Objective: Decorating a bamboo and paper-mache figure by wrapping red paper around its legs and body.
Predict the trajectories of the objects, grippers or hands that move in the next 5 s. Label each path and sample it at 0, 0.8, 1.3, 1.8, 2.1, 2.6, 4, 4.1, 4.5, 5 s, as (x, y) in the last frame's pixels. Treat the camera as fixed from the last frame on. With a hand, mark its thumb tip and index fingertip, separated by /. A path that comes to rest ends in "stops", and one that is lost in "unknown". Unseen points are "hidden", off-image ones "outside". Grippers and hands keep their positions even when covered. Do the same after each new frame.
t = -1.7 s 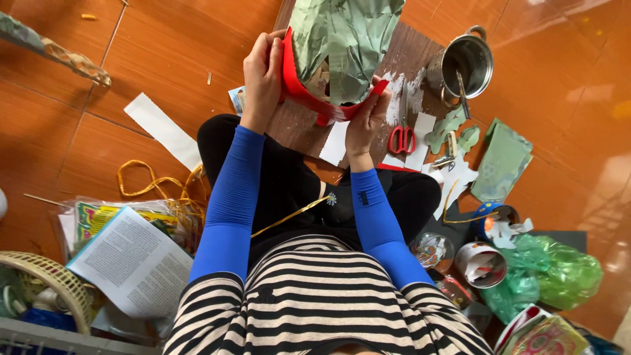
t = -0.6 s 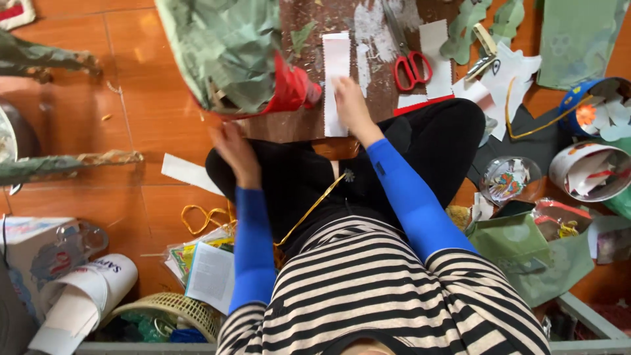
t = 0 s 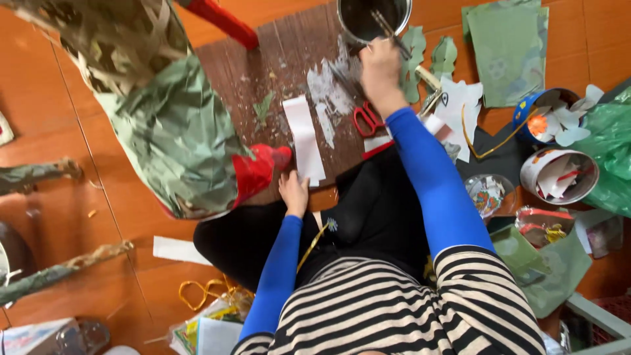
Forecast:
red paper strip with white back and zigzag edge: (304, 140) (306, 148) (309, 149) (304, 139) (307, 141) (306, 148) (312, 214) (307, 211) (217, 210) (203, 192)
thin glue brush: (390, 35) (343, 83) (314, 146) (327, 194) (333, 205) (300, 141) (361, 63) stops
left hand: (311, 177)/(298, 171) (311, 178)/(308, 167) (308, 172)/(311, 170) (310, 167)/(313, 161) (310, 169)/(315, 166) (310, 178)/(314, 175) (318, 208)/(312, 203) (297, 219)/(290, 215) (149, 249)/(158, 240) (102, 225)/(117, 219)
right hand: (362, 59)/(363, 57) (361, 81)/(354, 79) (342, 157)/(331, 146) (362, 209)/(349, 198) (363, 222)/(349, 208) (323, 160)/(316, 150) (316, 230)/(311, 233) (316, 219)/(314, 220) (270, 194)/(271, 192) (258, 175)/(249, 165)

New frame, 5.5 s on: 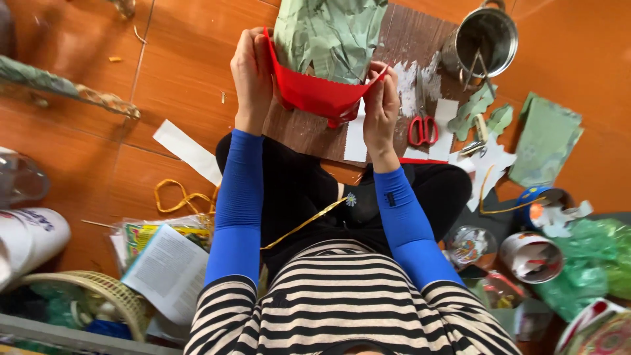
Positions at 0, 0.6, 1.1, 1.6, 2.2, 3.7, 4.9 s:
red paper strip with white back and zigzag edge: (320, 97) (337, 100) (329, 98) (315, 94) (286, 119) stops
red paper strip with white back and zigzag edge: (356, 136) (356, 136) (356, 136) (356, 136) (357, 128) (335, 145) (336, 138)
thin glue brush: (471, 67) (471, 67) (471, 67) hidden hidden (359, 138) (359, 114)
left hand: (263, 36)/(271, 38) (271, 38)/(275, 46) (258, 52)/(255, 37) (231, 64)/(233, 59) (352, 159)/(335, 148) (330, 168)/(331, 160) (328, 158)/(327, 156)
right hand: (377, 79)/(365, 67) (363, 86)/(366, 51) (356, 71)/(364, 42) (365, 84)/(372, 68) (379, 135)/(379, 135) (367, 171)/(362, 158) (358, 148)/(354, 136)

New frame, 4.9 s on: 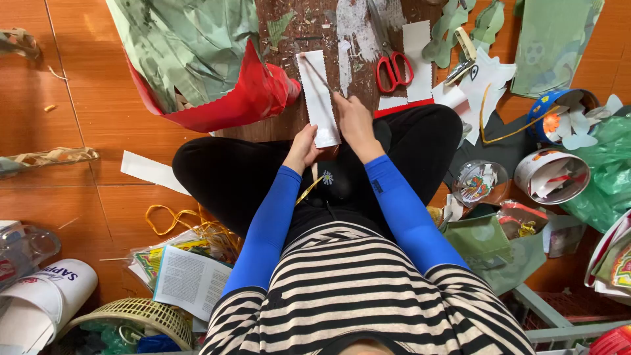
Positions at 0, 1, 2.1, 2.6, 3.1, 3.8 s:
red paper strip with white back and zigzag edge: (318, 99) (325, 115) (174, 140) (181, 140) (192, 126) (153, 158)
thin glue brush: (319, 77) (439, 2) stops
left hand: (317, 123)/(316, 118) (329, 131)/(334, 125) (84, 86)/(121, 96) (98, 68)/(137, 88) (142, 52)/(163, 74) (136, 67)/(138, 38)
right hand: (342, 107)/(334, 94) (411, 54)/(403, 9) (303, 86)/(282, 70) (297, 81)/(274, 70) (282, 74)/(275, 70) (293, 70)/(290, 25)

